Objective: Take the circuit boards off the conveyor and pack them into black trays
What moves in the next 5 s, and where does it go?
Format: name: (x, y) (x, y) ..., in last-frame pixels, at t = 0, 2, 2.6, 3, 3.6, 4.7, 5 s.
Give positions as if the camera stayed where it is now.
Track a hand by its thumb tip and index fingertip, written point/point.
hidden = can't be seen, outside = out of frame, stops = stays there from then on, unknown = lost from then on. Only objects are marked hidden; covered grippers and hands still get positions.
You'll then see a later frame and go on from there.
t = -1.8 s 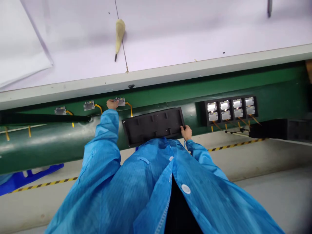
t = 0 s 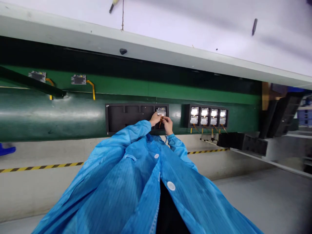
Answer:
circuit board with orange ribbon: (78, 79) (106, 85) (146, 118) (161, 120) stops
circuit board with orange ribbon: (38, 77) (38, 77) (38, 77) (38, 77) (38, 77) (68, 77) (74, 74)
left hand: (164, 114)/(163, 114) (107, 86)/(103, 88) (147, 119)/(143, 119) (162, 121)/(161, 118) (158, 132)/(156, 131) (80, 86)/(77, 82) unknown
right hand: (162, 118)/(162, 118) (152, 114)/(151, 113) (152, 117)/(154, 118) (165, 120)/(167, 121) (163, 123)/(165, 122) (157, 125)/(158, 120) (156, 129)/(156, 123)

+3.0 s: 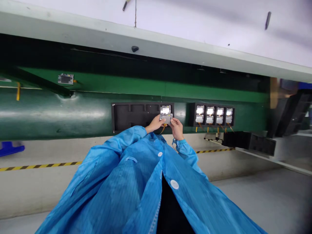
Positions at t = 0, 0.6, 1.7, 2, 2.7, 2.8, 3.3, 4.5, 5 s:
circuit board with orange ribbon: (66, 79) (66, 79) (77, 77) (82, 75) (94, 71) (92, 71) (138, 98) (153, 110) (152, 110)
left hand: (167, 120)/(166, 117) (163, 131)/(161, 130) (86, 86)/(83, 82) unknown
right hand: (170, 119)/(172, 120) (168, 122)/(170, 121) (161, 124)/(163, 119) (160, 128)/(161, 122) (159, 124)/(159, 119) (159, 124)/(159, 120) (148, 111)/(146, 109) (154, 111)/(157, 112) (155, 116)/(156, 115)

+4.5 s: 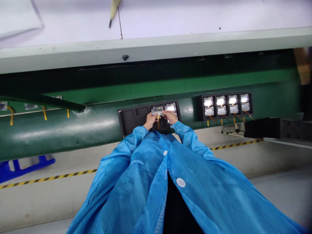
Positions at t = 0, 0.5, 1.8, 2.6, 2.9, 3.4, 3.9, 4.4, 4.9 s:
circuit board with orange ribbon: (58, 98) (58, 98) (58, 98) (64, 94) (67, 92) (80, 89) (80, 85) (130, 107) (156, 125)
left hand: (159, 112)/(157, 112) (158, 112)/(156, 112) (109, 111)/(107, 110) unknown
right hand: (159, 111)/(163, 112) (161, 116)/(162, 115) (158, 122)/(156, 115) (163, 120)/(162, 115) (164, 120)/(162, 115) (163, 121)/(161, 117) (162, 121)/(160, 118) (153, 114)/(153, 113) (162, 124)/(163, 123)

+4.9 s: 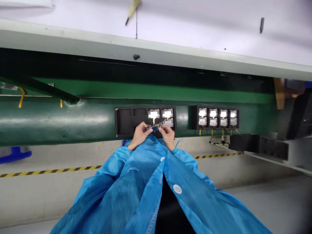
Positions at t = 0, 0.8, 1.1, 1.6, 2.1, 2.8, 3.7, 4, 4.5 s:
left hand: (153, 130)/(146, 129) (155, 126)/(156, 127) (156, 126)/(156, 127) (153, 133)/(151, 132) (151, 133)/(151, 131) (151, 136)/(154, 130) (156, 133)/(157, 133) (155, 132)/(156, 133) (152, 133)/(155, 131)
right hand: (159, 127)/(160, 126) (159, 126)/(161, 126) (159, 130)/(161, 127) (159, 130)/(159, 127) (159, 129)/(157, 125) (158, 128)/(156, 123) (158, 122)/(159, 121) stops

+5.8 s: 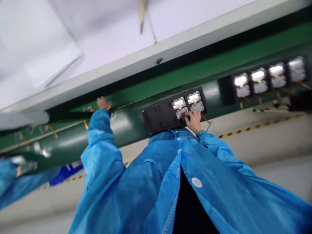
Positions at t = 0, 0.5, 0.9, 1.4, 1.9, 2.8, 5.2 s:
circuit board with orange ribbon: (107, 104) (109, 103) (128, 106) (162, 111) (170, 120) (166, 108) (165, 108)
right hand: (185, 118)/(184, 116) (193, 119)/(191, 117) (183, 114)/(180, 113) (171, 114)/(170, 112) (172, 117)/(175, 117) (171, 115)/(169, 112) (172, 116)/(169, 115)

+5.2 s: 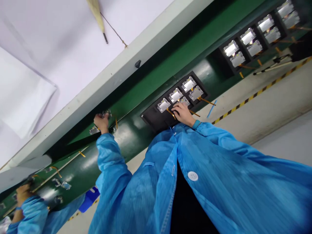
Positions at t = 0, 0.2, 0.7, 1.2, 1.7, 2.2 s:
circuit board with orange ribbon: hidden (133, 112) (168, 119) (182, 110) (177, 110) (170, 115)
right hand: (173, 112)/(169, 112) (167, 114)/(164, 113) (171, 113)/(170, 110) (183, 106)/(188, 105) (179, 109)/(182, 107) (173, 113)/(177, 112)

